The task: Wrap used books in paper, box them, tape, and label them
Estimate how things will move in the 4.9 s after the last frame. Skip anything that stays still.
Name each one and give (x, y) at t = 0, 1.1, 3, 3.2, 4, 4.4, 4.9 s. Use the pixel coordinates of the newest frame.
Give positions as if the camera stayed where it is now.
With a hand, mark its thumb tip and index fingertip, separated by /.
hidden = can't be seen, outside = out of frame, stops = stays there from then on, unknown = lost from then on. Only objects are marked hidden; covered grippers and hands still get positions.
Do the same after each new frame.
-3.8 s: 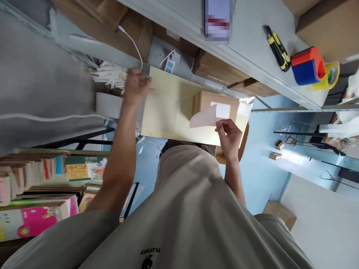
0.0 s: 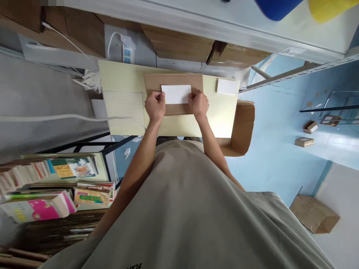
white shipping label: (176, 94) (177, 93) (174, 95) (174, 95) (231, 139) (252, 156) hidden
small sealed cardboard box: (174, 93) (174, 93) (173, 95) (175, 96) (210, 151) (250, 166) (248, 145)
left hand: (163, 91)/(162, 96) (165, 94)/(166, 97) (153, 104)/(143, 101) (140, 105)/(143, 108) (194, 146)/(188, 140) (235, 169)/(233, 162) (240, 146)/(237, 143)
right hand: (191, 94)/(190, 97) (176, 98)/(178, 99) (188, 103)/(189, 104) (201, 107)/(200, 104) (229, 161)/(230, 148) (264, 170)/(261, 165) unknown

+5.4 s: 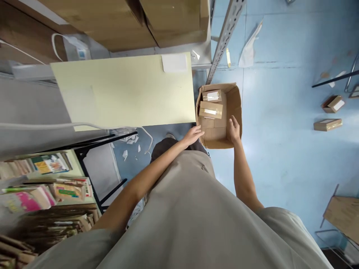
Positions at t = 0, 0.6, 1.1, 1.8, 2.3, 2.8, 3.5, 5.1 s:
pink and white book: (25, 202) (25, 202) (25, 202) (25, 202) (25, 202) (25, 202) (24, 202) (39, 199)
left hand: (205, 132)/(204, 126) (145, 128)/(152, 121) (26, 183)/(30, 172) outside outside outside/(12, 217) (32, 205)/(33, 206) (44, 207)/(50, 204)
right hand: (230, 117)/(231, 114) (162, 106)/(164, 95) (2, 170)/(16, 156) outside outside outside (27, 200)/(30, 195) (34, 195)/(36, 189)

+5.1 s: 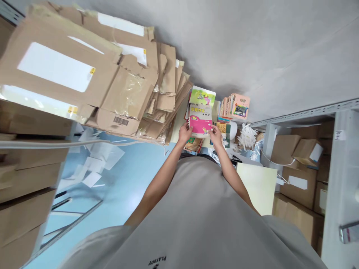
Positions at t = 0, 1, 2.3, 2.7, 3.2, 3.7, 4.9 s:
pink and white book: (200, 120) (203, 104) stops
orange book with green title: (192, 143) (192, 143) (264, 196) (279, 236) (297, 252) (299, 259) (295, 256)
left hand: (193, 126)/(191, 122) (186, 126)/(183, 119) (261, 190)/(252, 187) (276, 227)/(265, 219) (284, 249)/(277, 239) (297, 245)/(283, 232) (291, 245)/(285, 229)

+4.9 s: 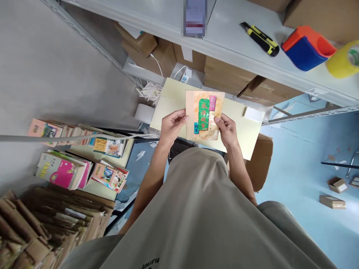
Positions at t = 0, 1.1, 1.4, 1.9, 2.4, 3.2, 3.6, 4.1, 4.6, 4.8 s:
orange book with green title: (204, 115) (197, 121) (194, 120) (190, 118) (202, 109) (174, 101) (173, 92) stops
translucent white wrapping paper: hidden hidden hidden hidden hidden (169, 124) (169, 124) (169, 123) (164, 112) (177, 110)
left hand: (190, 117)/(188, 110) (182, 124)/(181, 113) (180, 116)/(178, 129) (184, 115)/(182, 111) (201, 127)/(209, 117) (165, 109)/(168, 102) (165, 102)/(169, 96) (156, 112)/(158, 114) (146, 107)/(147, 108) (156, 103)/(157, 105)
right hand: (215, 117)/(210, 114) (215, 124)/(210, 118) (208, 117)/(210, 128) (201, 120)/(200, 121) unknown

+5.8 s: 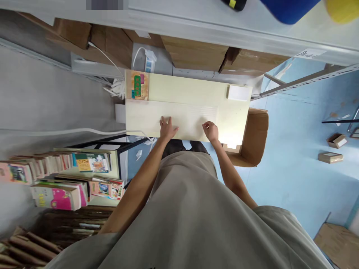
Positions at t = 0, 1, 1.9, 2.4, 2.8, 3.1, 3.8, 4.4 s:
orange book with green title: (137, 85) (137, 85) (139, 77) (198, 122) (197, 122) (194, 121) stops
translucent white wrapping paper: (179, 120) (173, 123) (172, 122) (170, 120) (170, 120) (171, 120) (167, 119) (171, 118)
left hand: (180, 128)/(171, 118) (145, 119)/(146, 118) (131, 81)/(127, 80) (193, 123)/(190, 125) (190, 123)/(188, 124) (188, 121)/(186, 124) (185, 120)/(186, 119) (189, 121)/(189, 122)
right hand: (203, 124)/(203, 126) (144, 107)/(145, 114) (153, 107)/(152, 113) (205, 120)/(204, 123) (206, 122)/(205, 122) (213, 125)/(214, 125) (200, 125)/(199, 127) (202, 119)/(204, 118)

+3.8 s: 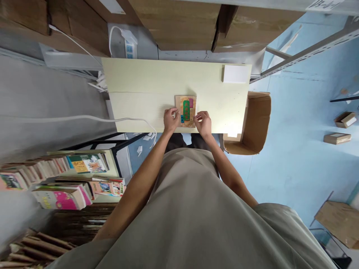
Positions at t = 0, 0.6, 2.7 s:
orange book with green title: (186, 111) (185, 110) (166, 112)
translucent white wrapping paper: (157, 112) (162, 110) (146, 108)
left hand: (178, 111)/(178, 110) (183, 112)/(183, 114) (164, 127)/(169, 127)
right hand: (194, 115)/(194, 118) (197, 108)/(198, 107) (152, 103)/(157, 94)

